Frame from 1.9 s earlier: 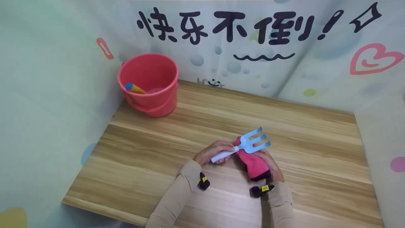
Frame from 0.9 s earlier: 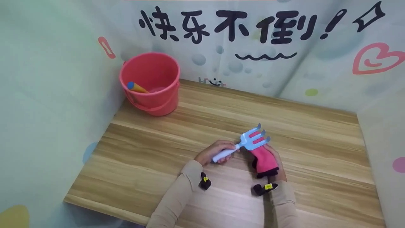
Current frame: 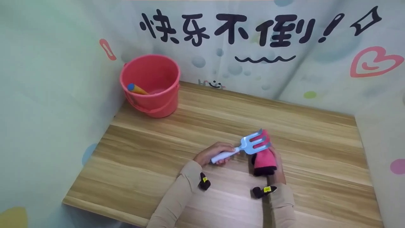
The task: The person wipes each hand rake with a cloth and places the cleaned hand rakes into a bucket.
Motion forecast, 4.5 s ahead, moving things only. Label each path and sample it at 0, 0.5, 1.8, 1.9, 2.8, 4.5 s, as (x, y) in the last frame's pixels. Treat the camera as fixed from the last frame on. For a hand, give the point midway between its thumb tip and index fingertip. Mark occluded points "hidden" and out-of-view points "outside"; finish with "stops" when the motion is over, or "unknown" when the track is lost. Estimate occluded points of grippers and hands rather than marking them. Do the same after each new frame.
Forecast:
pink cloth with black trim: (264, 155) hidden (263, 150) (264, 149) (255, 157) (251, 157)

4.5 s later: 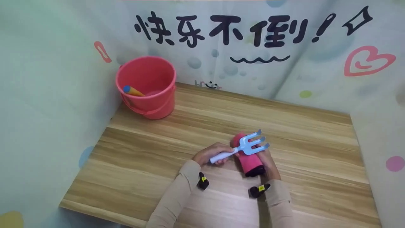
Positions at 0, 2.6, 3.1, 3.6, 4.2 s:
pink cloth with black trim: (248, 157) (253, 157) (248, 161) (258, 155) (268, 150)
right hand: (251, 139) (251, 142) (246, 146) (259, 142) (267, 139)

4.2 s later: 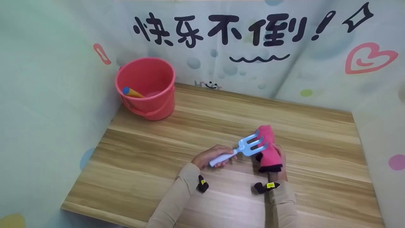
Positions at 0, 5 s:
light blue hand rake: (239, 149) (155, 92)
left hand: (234, 150) (194, 110)

